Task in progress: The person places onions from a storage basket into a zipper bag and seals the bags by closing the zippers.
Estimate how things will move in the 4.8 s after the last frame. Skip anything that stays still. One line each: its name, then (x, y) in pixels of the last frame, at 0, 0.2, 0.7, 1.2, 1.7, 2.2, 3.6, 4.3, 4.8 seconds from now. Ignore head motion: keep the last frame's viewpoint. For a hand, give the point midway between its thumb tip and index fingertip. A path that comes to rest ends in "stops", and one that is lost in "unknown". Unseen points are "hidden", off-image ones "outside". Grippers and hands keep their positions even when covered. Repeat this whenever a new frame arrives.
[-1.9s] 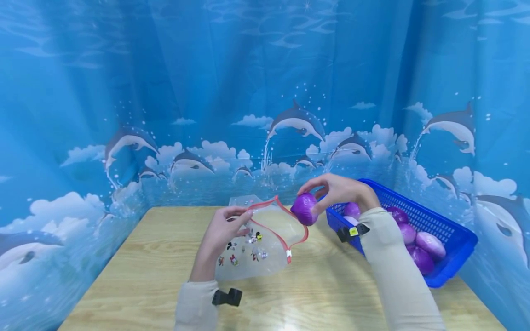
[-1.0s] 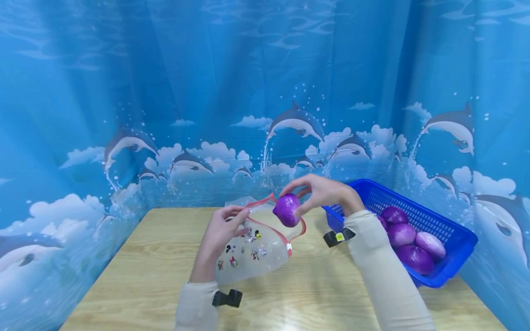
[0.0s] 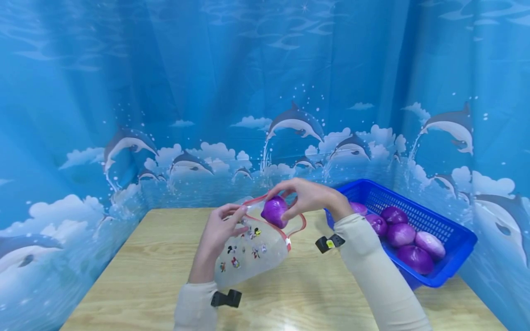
purple onion with pointed tip: (275, 211) (275, 212) (256, 229) (255, 229) (257, 230) (256, 230) (251, 243) stops
right hand: (273, 211) (273, 211) (276, 205) (295, 199) (327, 199) (344, 207) (370, 220) (369, 224) (367, 225)

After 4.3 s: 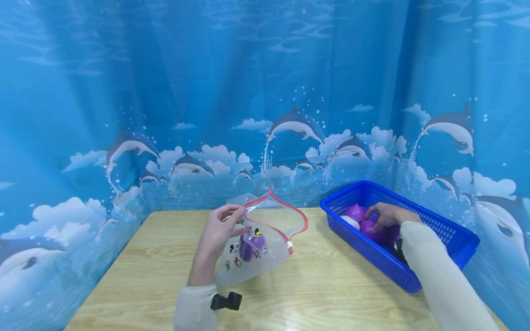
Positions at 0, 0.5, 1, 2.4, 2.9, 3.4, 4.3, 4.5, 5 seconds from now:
purple onion with pale underside: (373, 228) (371, 229) (371, 227) (357, 209) (343, 206) (330, 205) (315, 204) (311, 204) (305, 207)
right hand: (370, 225) (368, 227) (368, 225) (351, 205) (337, 202) (325, 201) (310, 202) (307, 203) (299, 206)

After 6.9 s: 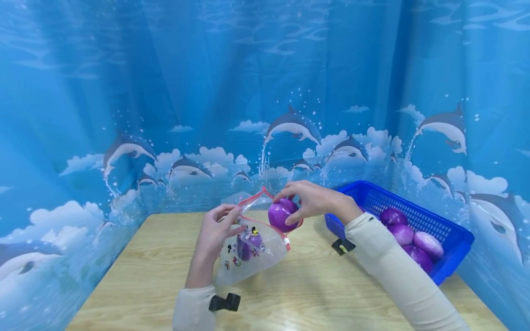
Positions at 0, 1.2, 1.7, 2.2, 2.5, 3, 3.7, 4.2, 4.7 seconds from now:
purple onion with pointed tip: (248, 245) (240, 254) stops
purple onion with pale underside: (283, 214) (258, 231) stops
right hand: (278, 214) (318, 201) (338, 209) (349, 219) (349, 223) (345, 225) (348, 229) stops

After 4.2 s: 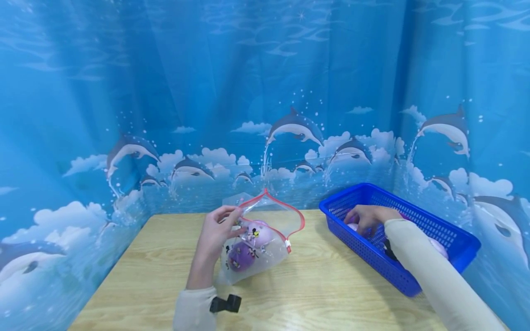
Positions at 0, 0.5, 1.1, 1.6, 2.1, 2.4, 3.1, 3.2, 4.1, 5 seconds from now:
light purple onion: (353, 228) (355, 228) (358, 231) (357, 229) (357, 228) (358, 227) (357, 215) (356, 214) (333, 206) (311, 210)
right hand: (352, 232) (354, 232) (357, 227) (354, 225) (353, 230) (356, 227) (358, 209) (357, 208) (333, 201) (311, 207)

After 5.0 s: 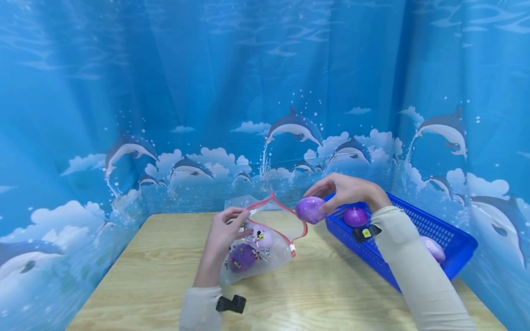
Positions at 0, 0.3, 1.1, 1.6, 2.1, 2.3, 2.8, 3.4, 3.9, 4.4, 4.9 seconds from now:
light purple onion: (311, 210) (307, 214) (293, 217) (274, 223) stops
right hand: (310, 206) (306, 210) (293, 214) (294, 210) (309, 210) (316, 211) (330, 214) (348, 218) (369, 222) (385, 226) (395, 230)

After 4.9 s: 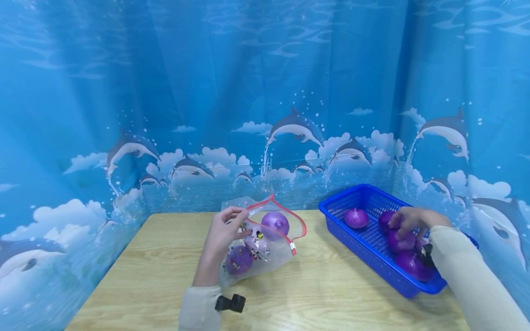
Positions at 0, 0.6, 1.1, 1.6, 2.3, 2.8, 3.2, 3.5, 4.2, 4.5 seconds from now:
light purple onion: (275, 225) (275, 225) (275, 226) (275, 225) (275, 227) (275, 226) (276, 227) (276, 227) (267, 223) (264, 220)
dark purple onion: (401, 240) (398, 241) (389, 231) (380, 221) (353, 210) (327, 212) (311, 215) (301, 217) (286, 219) (283, 219)
right hand: (395, 232) (390, 235) (384, 228) (375, 217) (347, 206) (321, 212) (305, 216) (295, 219) (281, 222) (278, 222)

